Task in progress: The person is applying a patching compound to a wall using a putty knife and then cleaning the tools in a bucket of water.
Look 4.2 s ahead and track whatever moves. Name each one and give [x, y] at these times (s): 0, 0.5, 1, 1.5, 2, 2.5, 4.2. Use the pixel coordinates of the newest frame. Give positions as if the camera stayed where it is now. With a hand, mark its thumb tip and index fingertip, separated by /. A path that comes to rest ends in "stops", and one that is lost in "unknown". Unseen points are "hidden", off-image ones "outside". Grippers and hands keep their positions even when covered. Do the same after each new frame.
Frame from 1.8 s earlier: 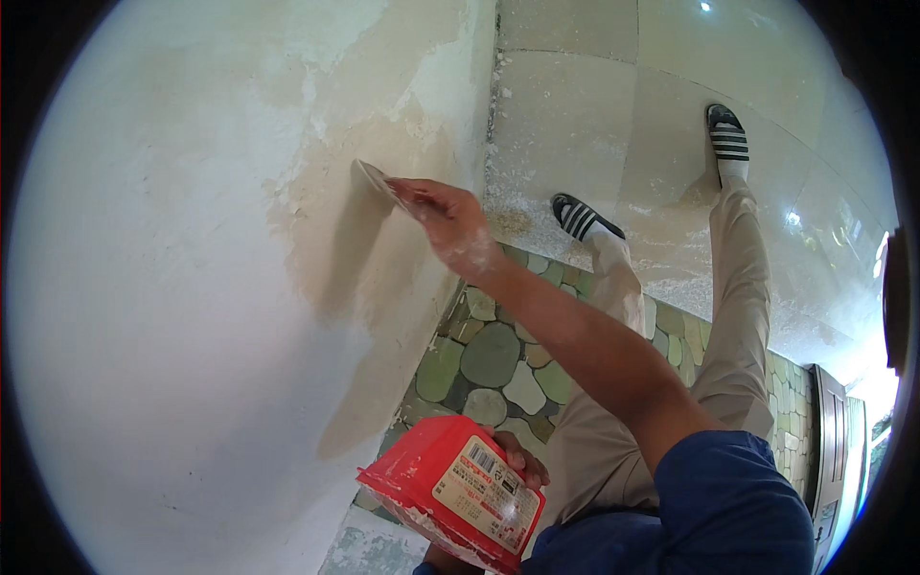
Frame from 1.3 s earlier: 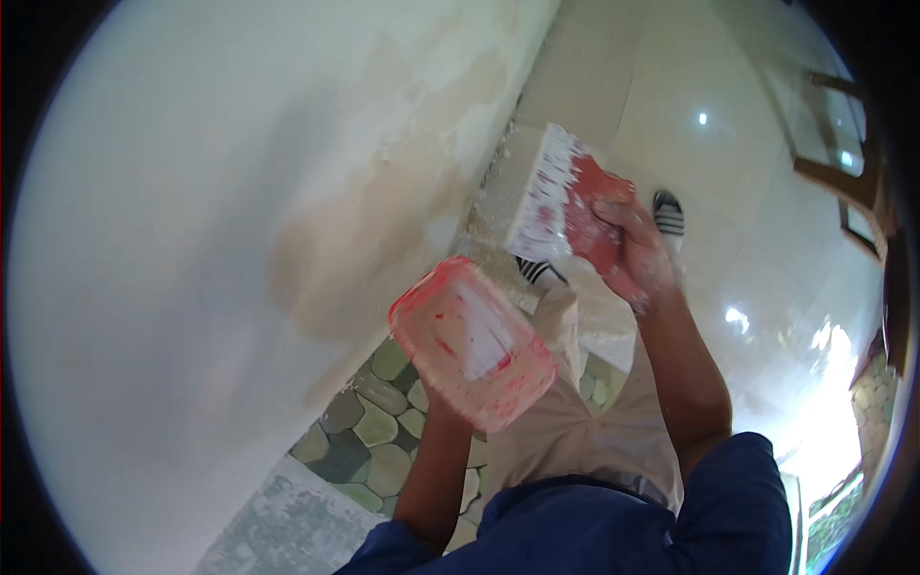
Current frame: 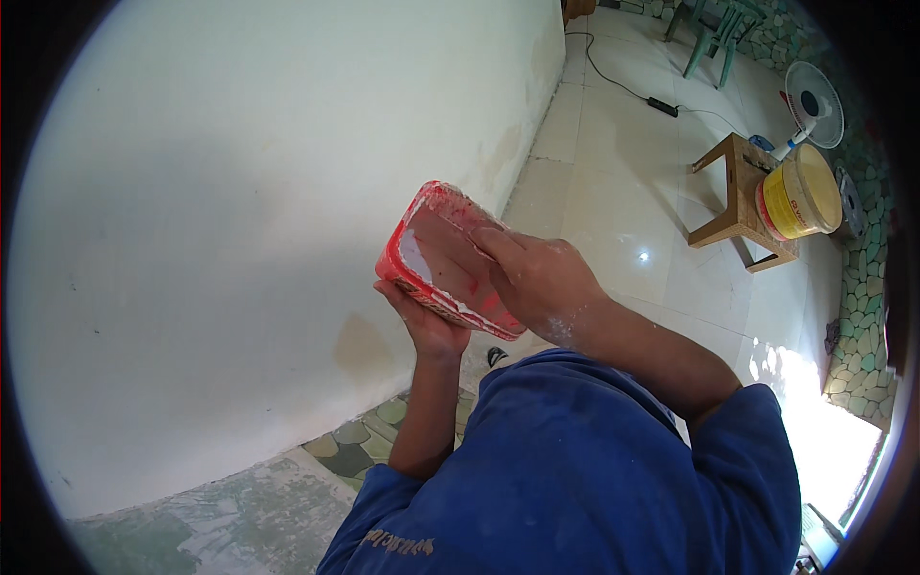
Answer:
red plastic tub: [446, 262] [441, 261] [449, 275] hidden hidden hidden [468, 257]
red putty scraper: [463, 262] [456, 262] [460, 272] [448, 288] [444, 306] [434, 327] [513, 311]
right hand: [496, 267]/[482, 240] [491, 271]/[481, 241] [488, 287]/[479, 256] [462, 295]/[473, 272] [461, 319]/[467, 296] [463, 334]/[445, 288] [547, 303]/[523, 274]

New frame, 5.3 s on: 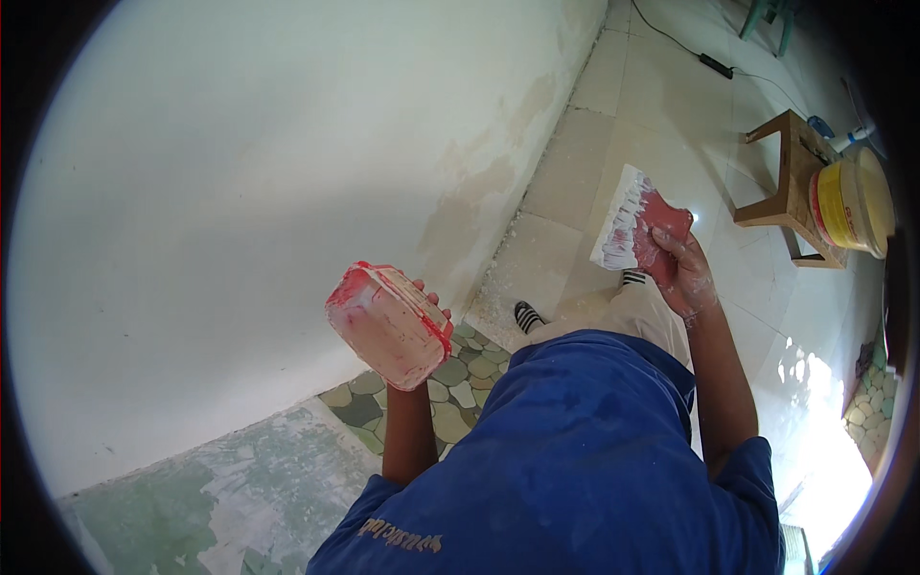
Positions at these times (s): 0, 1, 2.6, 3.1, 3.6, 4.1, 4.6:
red plastic tub: [390, 325] [501, 323] [436, 318] [438, 321] [448, 322] stops
red putty scraper: [641, 224] [590, 220] [496, 170] [486, 179] [489, 182] [443, 205] [434, 204]
left hand: [363, 319]/[400, 278] [498, 300]/[519, 277] [440, 305]/[466, 291] [444, 308]/[471, 294] stops
right hand: [660, 228]/[651, 212] [594, 223]/[590, 216] [502, 179]/[497, 173] [491, 193]/[486, 182] [495, 195]/[488, 185] [461, 211]/[454, 206] [447, 222]/[442, 213]

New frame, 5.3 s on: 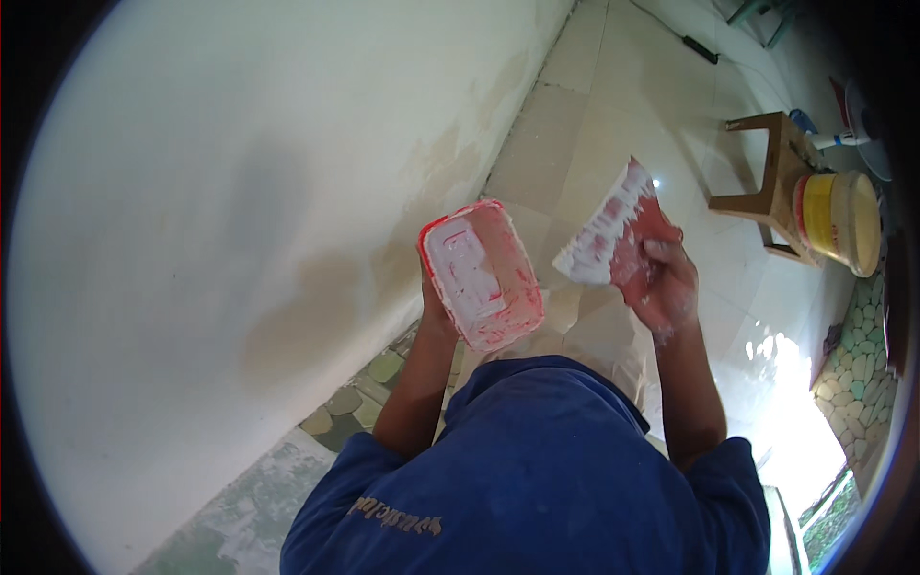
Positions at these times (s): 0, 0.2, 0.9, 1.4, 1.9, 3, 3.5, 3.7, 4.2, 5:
red plastic tub: [480, 275] [548, 256] [572, 225] [652, 171] [714, 223] [684, 214] hidden hidden hidden hidden
red putty scraper: [621, 234] [694, 275] [726, 381] [718, 321] [731, 331] [714, 221] [690, 219] [692, 215] [679, 223] [673, 229]
left hand: [423, 248]/[473, 228] [459, 226]/[527, 203] [546, 185]/[593, 197] [639, 129]/[668, 157] [718, 198]/[723, 216] [697, 202]/[693, 194] [681, 197]/[677, 190] [688, 199]/[683, 190] [681, 207]/[680, 207] [677, 207]/[673, 206]
right hand: [644, 250]/[628, 212] [703, 305]/[702, 257] [728, 412]/[754, 376] [715, 342]/[736, 332] [727, 345]/[742, 341] [715, 227]/[715, 223] [699, 223]/[698, 219] [698, 216]/[698, 211] [688, 217]/[686, 218] [682, 219]/[680, 221]

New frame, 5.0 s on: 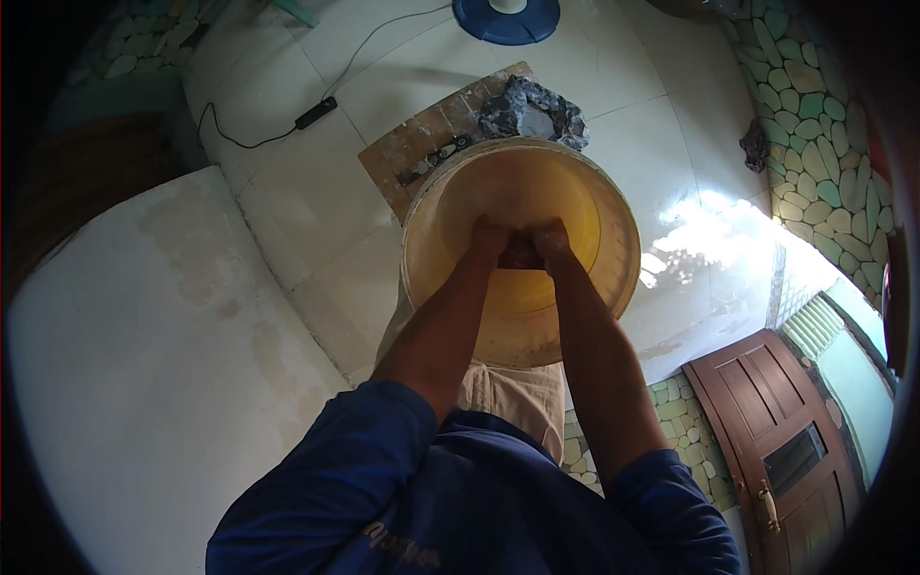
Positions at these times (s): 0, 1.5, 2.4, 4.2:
red putty scraper: [520, 250] [524, 261] [519, 272] [511, 280]
left hand: [500, 221]/[498, 220] [511, 232]/[499, 234] [513, 242]/[513, 238] [493, 257]/[500, 257]
right hand: [521, 225]/[523, 228] [539, 239]/[534, 240] [530, 238]/[535, 239] [522, 240]/[528, 240]

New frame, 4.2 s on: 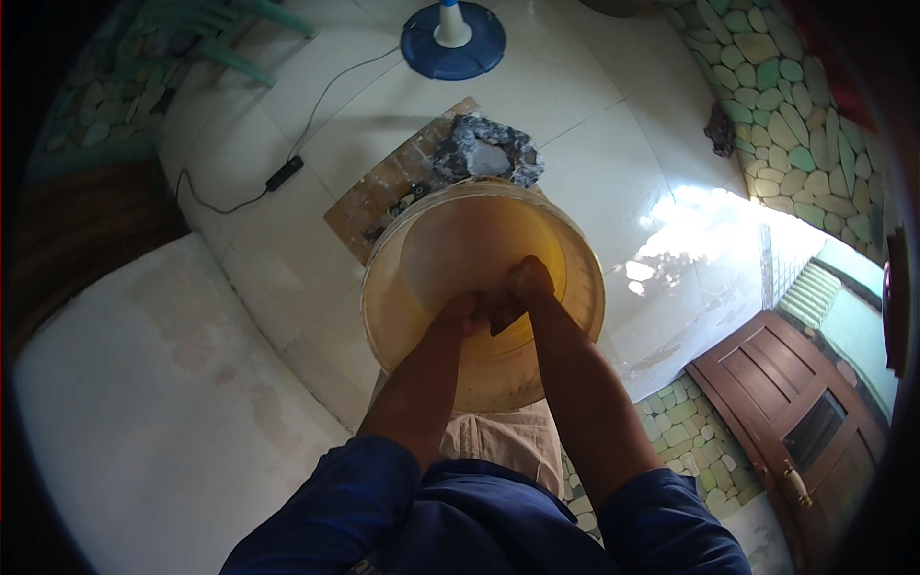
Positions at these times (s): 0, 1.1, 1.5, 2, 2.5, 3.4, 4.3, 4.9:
red putty scraper: [505, 310] [506, 292] [504, 291] [512, 275] [492, 281] [502, 285] [494, 284] [476, 274]
left hand: [484, 289]/[492, 288] [482, 283]/[487, 281] [472, 272]/[477, 269] [502, 260]/[510, 258] [455, 248]/[465, 251] [491, 257]/[496, 254] [486, 253]/[482, 258] [432, 229]/[443, 244]
right hand: [511, 271]/[518, 269] [510, 264]/[511, 267] [513, 260]/[520, 261] [523, 252]/[520, 261] [477, 255]/[486, 255] [508, 244]/[513, 249] [509, 245]/[513, 241] [477, 239]/[493, 234]

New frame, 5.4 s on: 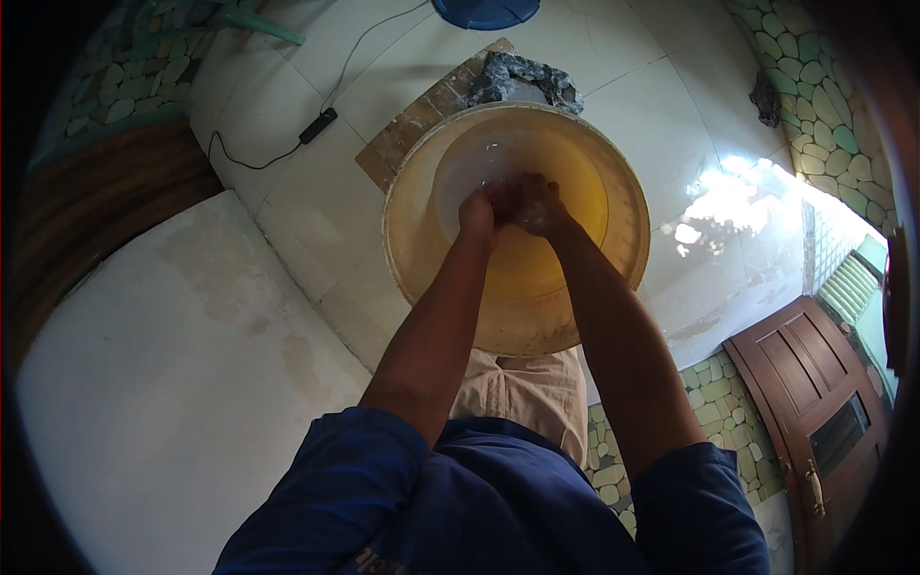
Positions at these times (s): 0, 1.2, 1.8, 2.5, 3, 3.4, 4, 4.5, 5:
red putty scraper: [509, 204] [517, 199] [518, 200] [516, 203] [522, 193] [501, 190] [510, 191] [512, 197] [521, 188]
left hand: [491, 183]/[501, 183] [501, 178]/[502, 180] [498, 181]/[503, 185] [501, 177]/[502, 178] [485, 174]/[488, 166] [462, 184]/[463, 181] [517, 195]/[515, 178] [504, 193]/[514, 194] [493, 196]/[491, 197]
right hand: [500, 209]/[509, 192] [530, 177]/[531, 179] [525, 181]/[535, 183] [527, 182]/[522, 186] [556, 175]/[559, 179] [528, 185]/[527, 195] [532, 188]/[531, 198] [528, 179]/[530, 195] [535, 179]/[542, 183]

